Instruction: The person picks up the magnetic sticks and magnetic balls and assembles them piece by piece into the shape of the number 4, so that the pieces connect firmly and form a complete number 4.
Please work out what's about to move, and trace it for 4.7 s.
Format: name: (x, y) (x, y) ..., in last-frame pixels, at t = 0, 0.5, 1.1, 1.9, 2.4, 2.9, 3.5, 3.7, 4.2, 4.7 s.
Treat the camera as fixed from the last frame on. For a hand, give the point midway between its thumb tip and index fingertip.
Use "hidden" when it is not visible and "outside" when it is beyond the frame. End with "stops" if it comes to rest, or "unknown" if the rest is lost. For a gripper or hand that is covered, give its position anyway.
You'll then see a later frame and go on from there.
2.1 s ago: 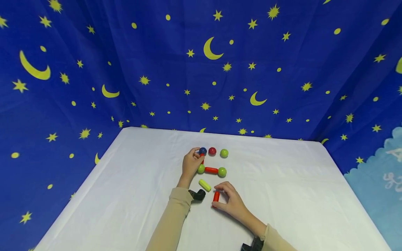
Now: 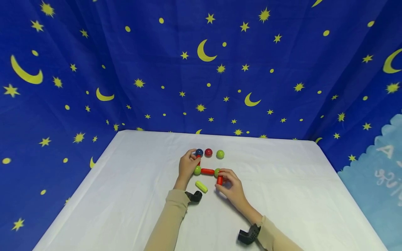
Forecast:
red magnetic stick: (220, 181) (221, 173) (223, 165) (220, 162) stops
right hand: (215, 181) (216, 173) (218, 164) (216, 163) (215, 164) (215, 162) (216, 161) (220, 159) (222, 153) (220, 152)

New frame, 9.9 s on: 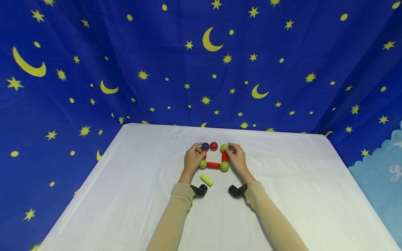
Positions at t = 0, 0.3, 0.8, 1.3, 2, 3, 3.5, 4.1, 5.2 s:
yellow-green magnetic stick: (207, 180) (207, 180) (207, 180) (207, 180) (207, 180) (206, 180) (206, 181) (211, 178) (219, 176)
right hand: (225, 147) (229, 147) (231, 151) (232, 157) (220, 169) (206, 180) (204, 184) (208, 183) (214, 179)

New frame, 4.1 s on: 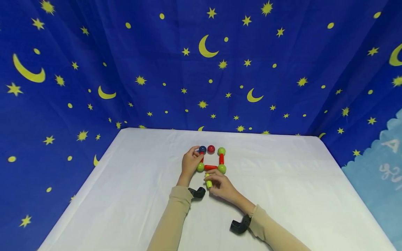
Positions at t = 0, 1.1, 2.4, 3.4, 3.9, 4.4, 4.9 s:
yellow-green magnetic stick: (209, 181) (216, 178) stops
right hand: (206, 185) (212, 181) (218, 176) (218, 157) (214, 149) (212, 145) (210, 144)

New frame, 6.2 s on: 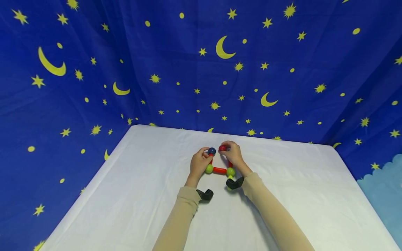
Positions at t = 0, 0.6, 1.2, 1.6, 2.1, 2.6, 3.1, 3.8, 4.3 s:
red magnetic ball: (222, 149) (226, 147) (228, 152) (229, 156) (233, 165) (235, 175) (234, 186) (231, 196) (230, 194)
right hand: (220, 148) (224, 147) (226, 151) (227, 155) (230, 164) (232, 174) (231, 185) (227, 196) (227, 194)

